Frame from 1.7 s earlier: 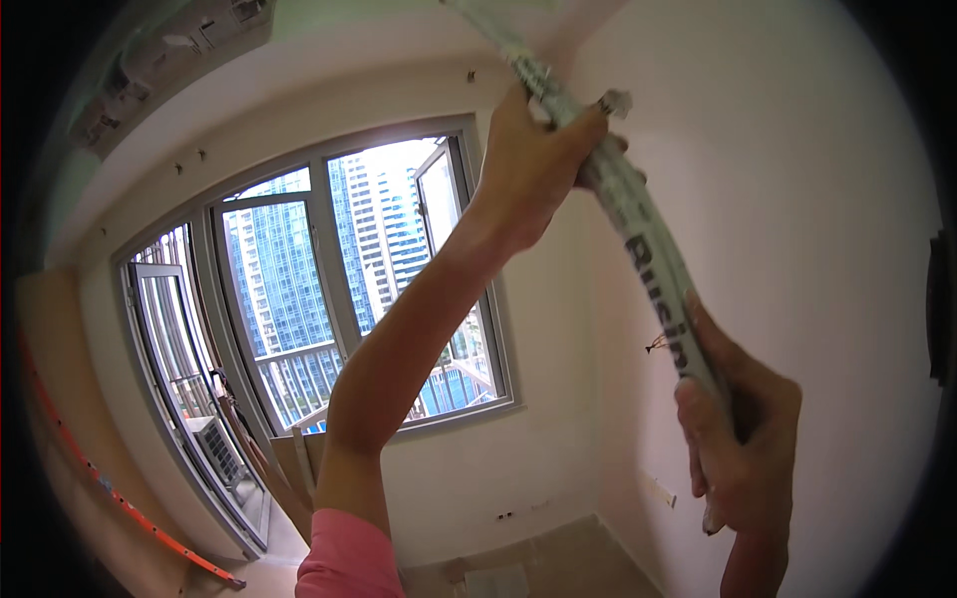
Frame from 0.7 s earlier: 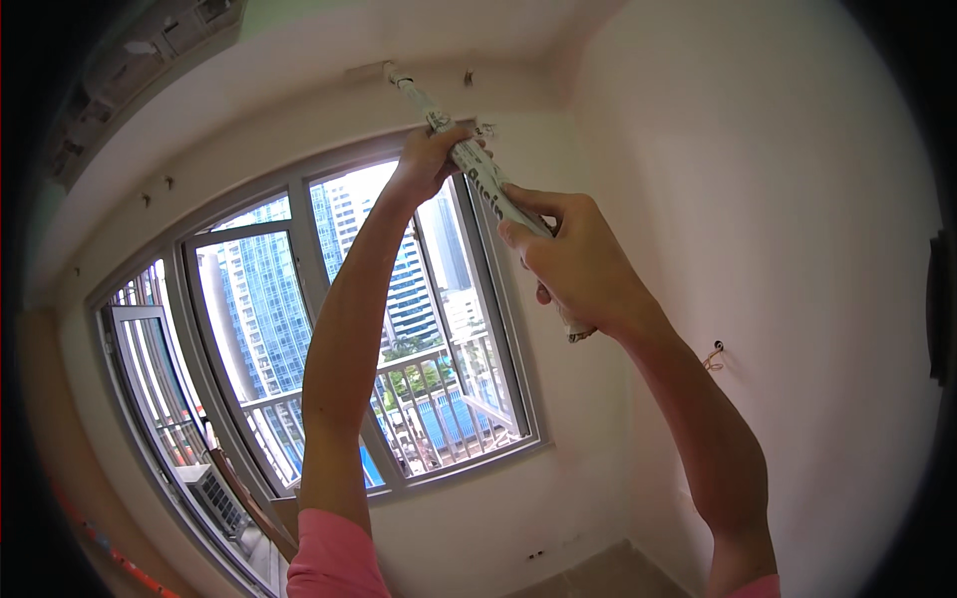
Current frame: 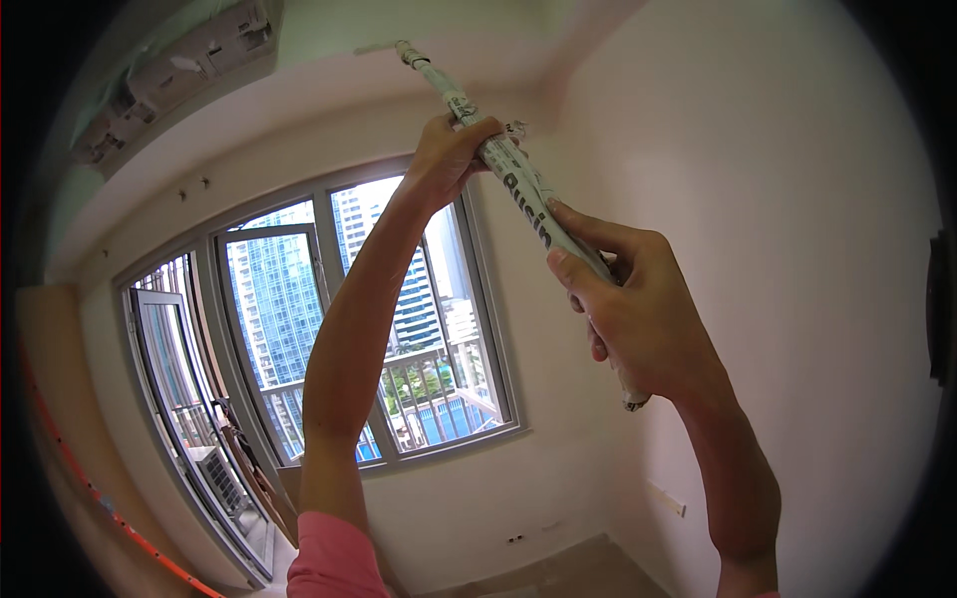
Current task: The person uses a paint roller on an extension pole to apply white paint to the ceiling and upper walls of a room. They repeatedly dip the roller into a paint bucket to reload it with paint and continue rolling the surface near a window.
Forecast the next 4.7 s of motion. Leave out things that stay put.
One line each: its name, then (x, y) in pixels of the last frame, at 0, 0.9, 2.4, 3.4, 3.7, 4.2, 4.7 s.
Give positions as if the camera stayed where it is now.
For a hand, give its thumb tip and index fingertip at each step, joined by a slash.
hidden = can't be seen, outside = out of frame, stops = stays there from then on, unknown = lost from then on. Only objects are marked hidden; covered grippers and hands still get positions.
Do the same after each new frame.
paint roller on newspaper-wrapped extension pole: (493, 147) (435, 192) (522, 188) (487, 159) (565, 152) (671, 588) outside
left hand: (497, 121)/(497, 127) (448, 177)/(448, 175) (533, 156)/(516, 148) (497, 137)/(500, 142) (565, 118)/(560, 119) (657, 492)/(654, 486) (736, 560)/(724, 578)
right hand: (565, 257)/(558, 226) (471, 268)/(476, 246) (610, 340)/(597, 295) (532, 227)/(533, 206) (658, 268)/(643, 232) outside unknown

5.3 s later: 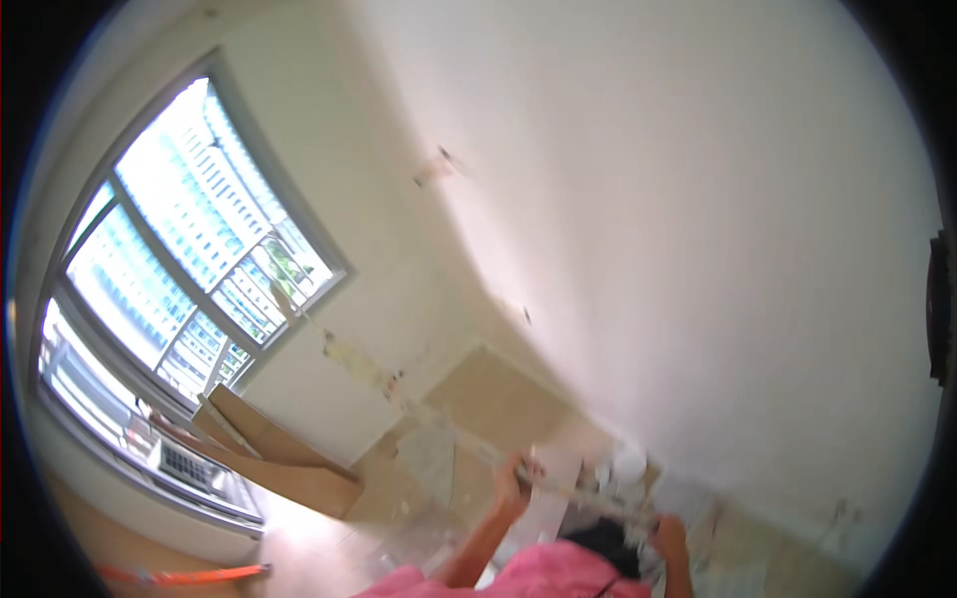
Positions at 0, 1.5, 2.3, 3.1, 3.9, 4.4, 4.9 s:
paint roller on newspaper-wrapped extension pole: (449, 431) outside outside (511, 570) (499, 543) (486, 547) (488, 544)
left hand: (522, 451)/(524, 459) (610, 597)/(607, 589) outside outside outside (676, 576)/(676, 578) (657, 588)/(657, 588)
right hand: (645, 530)/(653, 525) (616, 514)/(607, 508) (632, 556)/(615, 551) (583, 500)/(564, 505) (543, 481)/(532, 488) (524, 500)/(510, 508) (527, 486)/(515, 495)

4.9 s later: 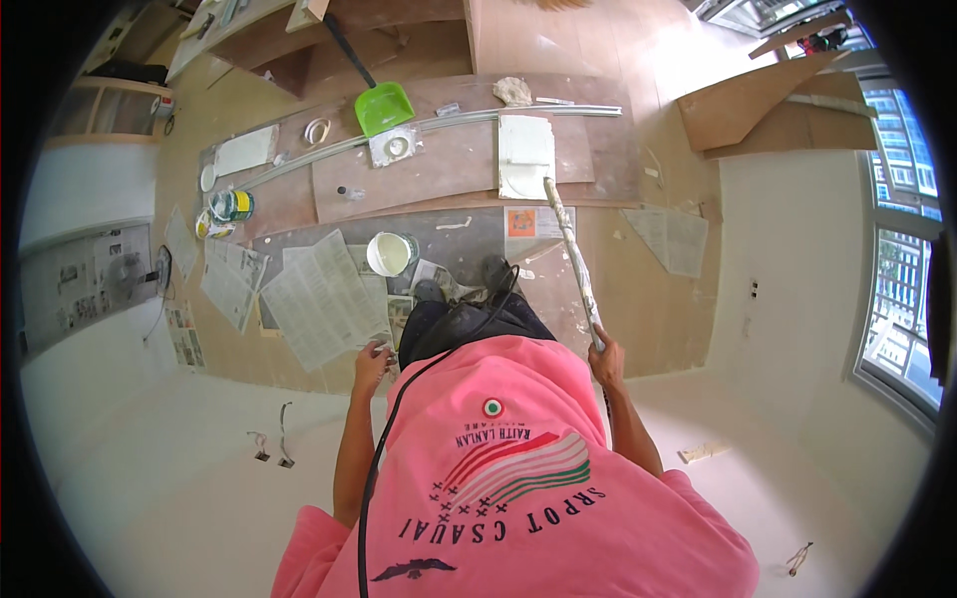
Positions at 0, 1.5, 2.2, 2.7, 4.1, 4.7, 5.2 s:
paint roller on newspaper-wrapped extension pole: (574, 251) (575, 251) (576, 246) (570, 240) (572, 254) (572, 259) (599, 245)
left hand: (387, 348)/(386, 341) (400, 371)/(397, 365) (402, 364)/(399, 357) (402, 366)/(399, 360) (399, 366)/(397, 360) (398, 361)/(397, 356) (391, 343)/(387, 336)
right hand: (594, 345)/(597, 323) (594, 330)/(596, 312) (602, 339)/(604, 319) (590, 334)/(592, 313) (592, 346)/(595, 326) (594, 353)/(597, 333) (614, 286)/(611, 263)

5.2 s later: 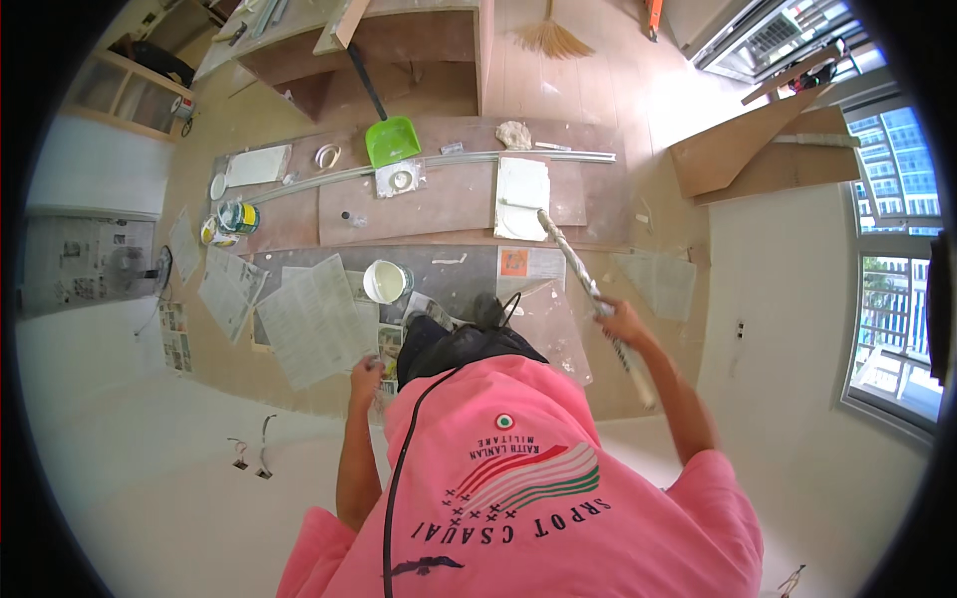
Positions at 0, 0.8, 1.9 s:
paint roller on newspaper-wrapped extension pole: (585, 278) (550, 82) (490, 36)
left hand: (381, 363)/(379, 356) (408, 129)/(408, 119) (348, 218)/(350, 220)
right hand: (598, 317)/(596, 296) (549, 58)/(541, 80) (495, 12)/(488, 20)

